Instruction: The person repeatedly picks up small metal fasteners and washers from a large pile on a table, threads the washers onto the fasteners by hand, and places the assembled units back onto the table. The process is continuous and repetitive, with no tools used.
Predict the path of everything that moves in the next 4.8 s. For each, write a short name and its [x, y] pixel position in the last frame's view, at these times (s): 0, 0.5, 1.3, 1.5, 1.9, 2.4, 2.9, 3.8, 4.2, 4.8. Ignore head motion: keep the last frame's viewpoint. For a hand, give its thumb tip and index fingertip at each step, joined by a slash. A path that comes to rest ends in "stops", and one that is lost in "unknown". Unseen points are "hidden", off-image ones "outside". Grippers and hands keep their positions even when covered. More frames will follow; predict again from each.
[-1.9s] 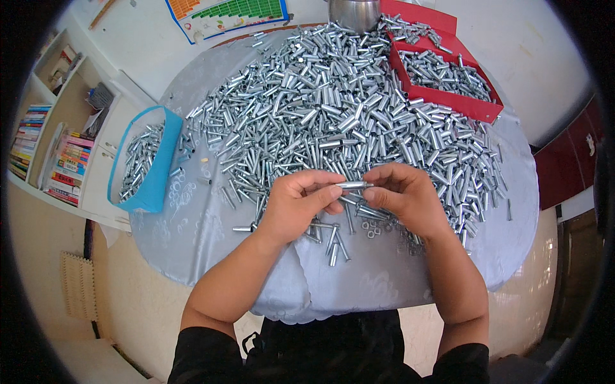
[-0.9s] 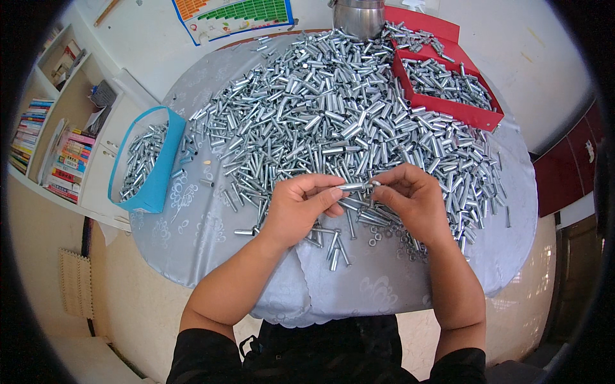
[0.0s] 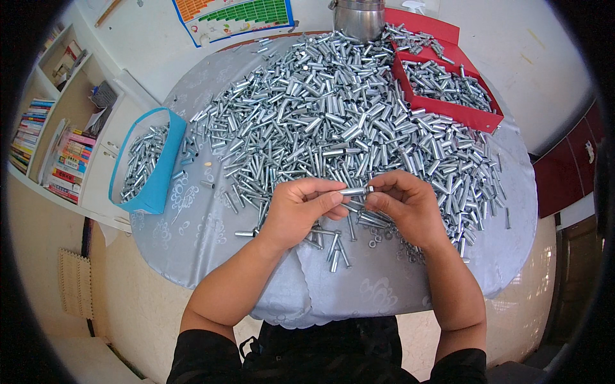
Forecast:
threaded steel bolt: hidden hidden hidden hidden hidden hidden hidden [345, 206] [344, 210] [326, 179]
right hand: [372, 200]/[372, 187] [374, 199]/[378, 207] [375, 192]/[375, 190] [375, 199]/[373, 193] [370, 198]/[372, 194] [371, 196]/[372, 196] [372, 195]/[368, 196] [432, 151]/[420, 151] [396, 192]/[394, 192] [397, 236]/[395, 233]

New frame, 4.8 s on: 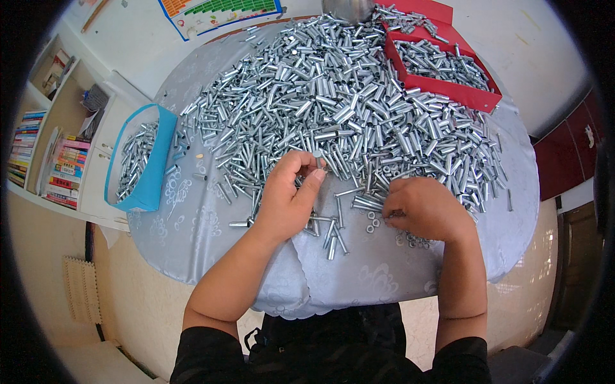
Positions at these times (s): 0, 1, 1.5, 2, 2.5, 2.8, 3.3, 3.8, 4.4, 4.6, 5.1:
threaded steel bolt: [318, 163] [323, 169] [326, 172] [334, 176] [339, 174] [340, 174] [346, 174] [343, 174] [346, 177] [347, 175] [351, 181]
steel tube sleeve: hidden hidden hidden [386, 155] [372, 182] [361, 171] [350, 173] [342, 174] [347, 177] [347, 175] [351, 181]
flat steel washer: hidden hidden hidden hidden hidden hidden hidden hidden [376, 188] [370, 168] [364, 179]
left hand: [320, 174]/[319, 164] [318, 169]/[316, 158] [321, 172]/[318, 161] [325, 173]/[329, 160] [326, 175]/[331, 162] [331, 180]/[336, 168] [339, 184]/[345, 170] [331, 179]/[336, 167] [335, 185]/[338, 172] [335, 183]/[338, 170] [338, 190]/[341, 176]
right hand: [396, 221]/[394, 217] [411, 165]/[410, 161] [412, 160]/[409, 151] [391, 160]/[392, 148] [369, 189]/[365, 175] [374, 177]/[374, 164] [370, 178]/[367, 169] [394, 219]/[390, 213] [383, 196]/[385, 192] [377, 177]/[378, 172] [365, 185]/[369, 173]

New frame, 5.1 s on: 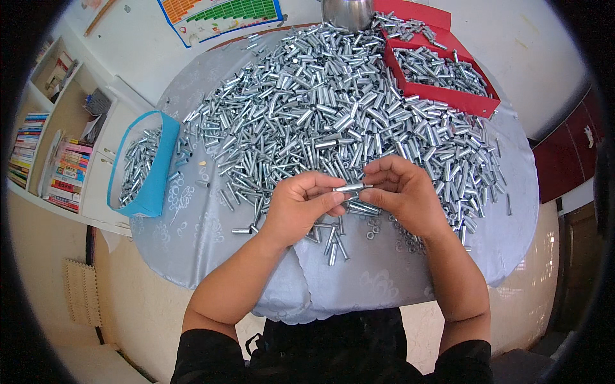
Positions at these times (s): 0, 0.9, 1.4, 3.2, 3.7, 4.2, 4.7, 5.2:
small steel hex nut: hidden hidden hidden [365, 209] [366, 179] stops
right hand: [365, 193]/[368, 181] [372, 220]/[372, 221] [373, 181]/[372, 177] [370, 214]/[367, 203] [370, 190]/[368, 176] [369, 191]/[367, 178] [370, 186]/[369, 181] [367, 199]/[366, 186]

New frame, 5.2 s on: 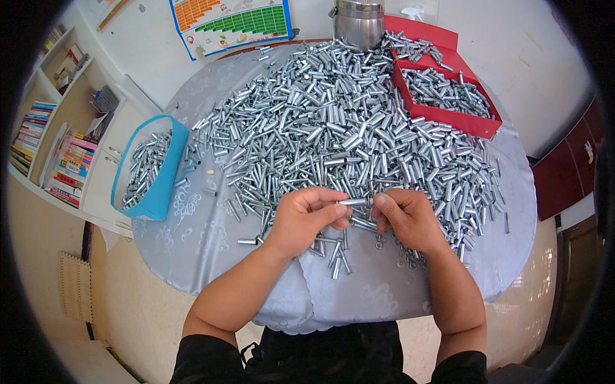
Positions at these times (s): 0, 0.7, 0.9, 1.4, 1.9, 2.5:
threaded steel bolt: [354, 202] [353, 202] [352, 203] [353, 204] [354, 204] [417, 89]
steel tube sleeve: [354, 202] [353, 202] [352, 203] [353, 204] [354, 204] [417, 89]
left hand: [340, 208]/[344, 198] [340, 209]/[345, 197] [341, 211]/[344, 198] [342, 212]/[346, 199] [341, 211]/[346, 199] [317, 187]/[317, 169]
right hand: [372, 216]/[372, 203] [373, 202]/[372, 204] [375, 206]/[373, 202] [373, 211]/[372, 206] [370, 213]/[369, 207] [461, 142]/[435, 134]

